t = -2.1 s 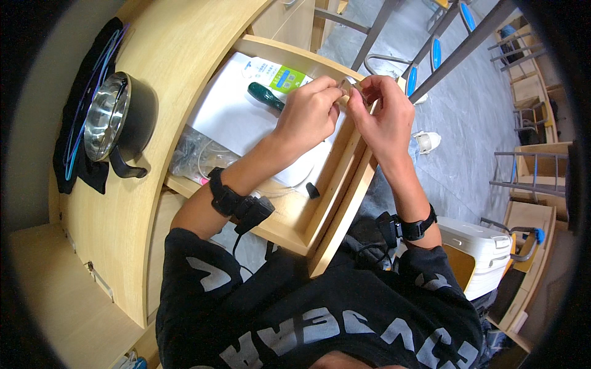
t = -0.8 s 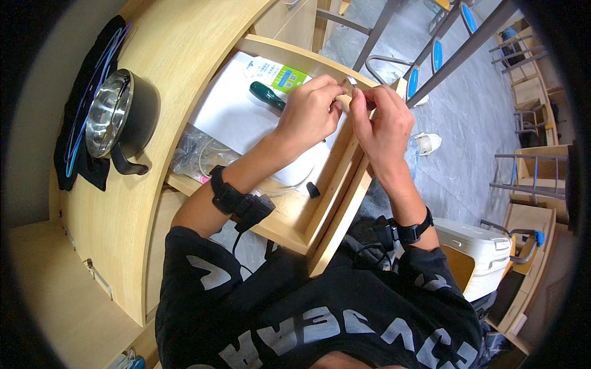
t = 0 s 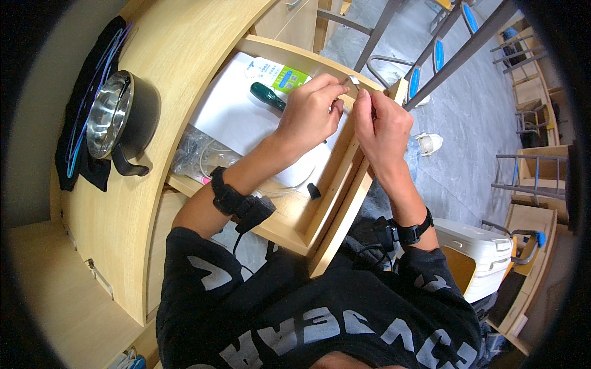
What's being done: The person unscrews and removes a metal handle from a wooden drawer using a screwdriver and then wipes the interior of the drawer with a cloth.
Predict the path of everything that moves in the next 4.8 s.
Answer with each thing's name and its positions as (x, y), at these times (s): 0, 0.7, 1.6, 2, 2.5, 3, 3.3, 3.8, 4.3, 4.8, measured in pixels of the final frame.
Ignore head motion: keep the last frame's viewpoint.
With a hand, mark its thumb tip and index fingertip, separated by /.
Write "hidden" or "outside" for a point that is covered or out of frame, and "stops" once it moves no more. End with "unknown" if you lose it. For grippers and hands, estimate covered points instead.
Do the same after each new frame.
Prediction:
silver metal drawer handle: (352, 81) (340, 69) (339, 85) (340, 85) (339, 86) (342, 90) (340, 87) (343, 90) (342, 93) (345, 99)
left hand: (340, 100)/(345, 86) (345, 87)/(351, 80) (340, 80)/(342, 61) (340, 82)/(345, 60) (341, 83)/(346, 61) (346, 87)/(350, 64) (344, 84)/(347, 62) (345, 84)/(350, 63) (343, 86)/(349, 68) (344, 89)/(352, 74)
right hand: (359, 96)/(367, 105) (358, 102)/(362, 103) (376, 111)/(372, 103) (379, 109)/(376, 103) (376, 106)/(375, 90) (373, 99)/(370, 92) (371, 108)/(365, 99) (371, 106)/(374, 112) (371, 110)/(371, 111) (369, 106)/(377, 125)

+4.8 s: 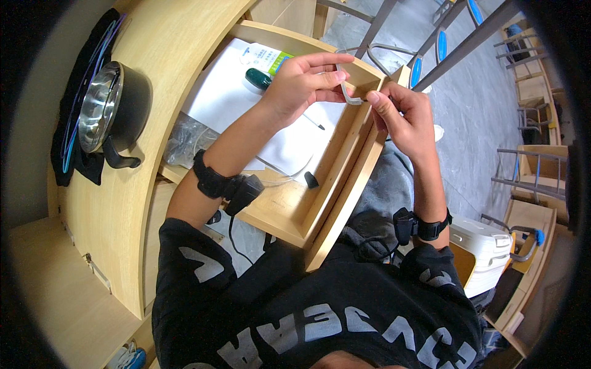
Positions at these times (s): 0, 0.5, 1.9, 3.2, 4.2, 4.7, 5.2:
silver metal drawer handle: (344, 85) (344, 89) (341, 92) (91, 280) (95, 274) stops
small metal screw: (366, 101) (366, 95) (366, 102) (109, 300) hidden hidden hidden
green-handled screwdriver: (264, 83) (264, 83) (264, 83) (264, 83) (264, 83) (279, 93) (274, 89)
left hand: (343, 74)/(351, 60) (337, 72)/(350, 65) (337, 75)/(348, 68) (92, 279)/(83, 271) (120, 231)/(120, 221) (328, 249)/(322, 199) (322, 247)/(303, 216)
right hand: (369, 92)/(378, 113) (382, 85)/(377, 99) (384, 89)/(383, 110) (324, 120)/(337, 117) (335, 119)/(319, 113) (309, 117)/(311, 114) (298, 116)/(297, 111)

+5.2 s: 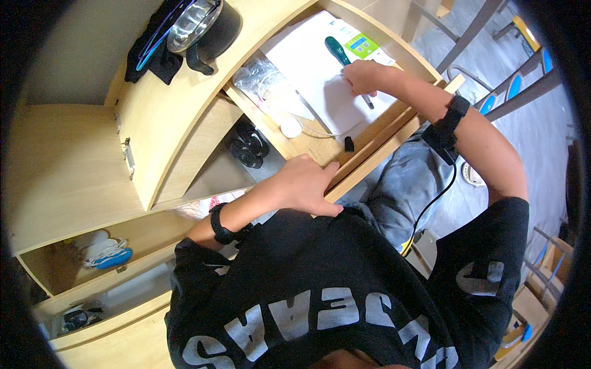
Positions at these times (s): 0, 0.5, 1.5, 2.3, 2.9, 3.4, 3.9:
green-handled screwdriver: (344, 63) (357, 60) (459, 40) (435, 62) (429, 62) (425, 58) (424, 55)
left hand: (333, 206)/(328, 173) (317, 216)/(321, 173) (417, 30)/(417, 33) (401, 68)/(402, 73) unknown
right hand: (358, 92)/(359, 88) (369, 72)/(346, 51) (464, 37)/(464, 33) (440, 50)/(429, 54) (433, 51)/(423, 51) (424, 46)/(422, 54) (418, 47)/(421, 52)

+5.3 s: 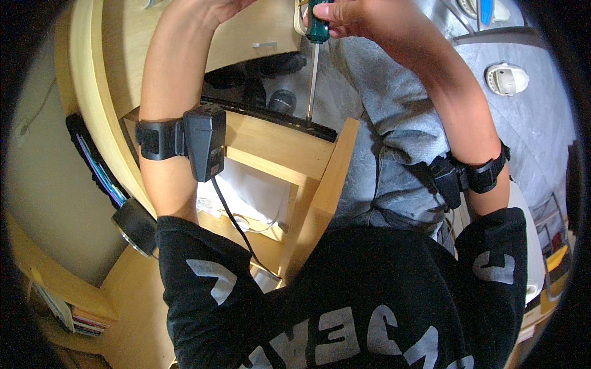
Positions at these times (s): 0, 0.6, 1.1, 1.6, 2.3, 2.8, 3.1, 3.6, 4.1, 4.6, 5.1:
green-handled screwdriver: (317, 43) (327, 41) (332, 40) (332, 39) (322, 44) (319, 41) (323, 42) (319, 46) (324, 49) stops
right hand: (316, 8)/(310, 4) (327, 2)/outside (332, 2)/outside (331, 4)/outside (312, 17)/(321, 17) (311, 7)/(313, 8) (314, 9)/(315, 9) (313, 14)/(316, 13) (318, 17)/(310, 3) (319, 17)/(320, 8) (296, 41)/(325, 6)

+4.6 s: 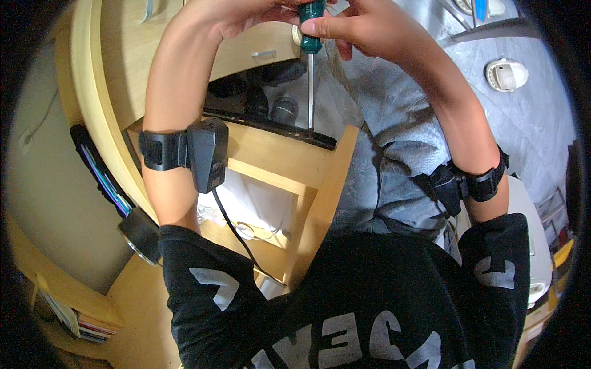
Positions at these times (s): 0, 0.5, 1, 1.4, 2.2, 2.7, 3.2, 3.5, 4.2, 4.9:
green-handled screwdriver: (311, 54) (313, 57) (323, 39) (313, 48) (331, 36) (327, 41) (311, 49) (309, 53) (316, 46) (320, 47)
left hand: outside outside outside (321, 6)/outside outside outside outside outside outside outside
right hand: (306, 25)/(308, 16) (285, 50)/(313, 13) (312, 47)/(328, 24) (295, 30)/(320, 33) (329, 18)/(319, 12) (318, 14)/(319, 10) (310, 10)/(292, 14) (287, 19)/(297, 26) (311, 12)/(302, 21) (315, 20)/(300, 31)

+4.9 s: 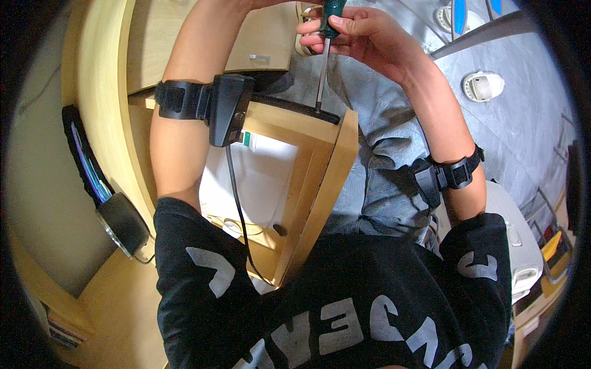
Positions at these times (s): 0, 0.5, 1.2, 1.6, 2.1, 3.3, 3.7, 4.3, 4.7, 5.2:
green-handled screwdriver: (328, 39) (317, 41) (322, 36) (336, 16) (295, 14) (315, 55) (317, 43) (323, 30) (322, 35) (309, 40)
right hand: (329, 15)/(314, 24) (308, 21)/(310, 25) (317, 25)/(314, 28) (336, 16)/(322, 17) (283, 21)/(292, 22) (313, 33)/(302, 28) (309, 27)/(303, 32) (317, 20)/(307, 18) (317, 21)/(306, 22) (307, 118)/(323, 115)

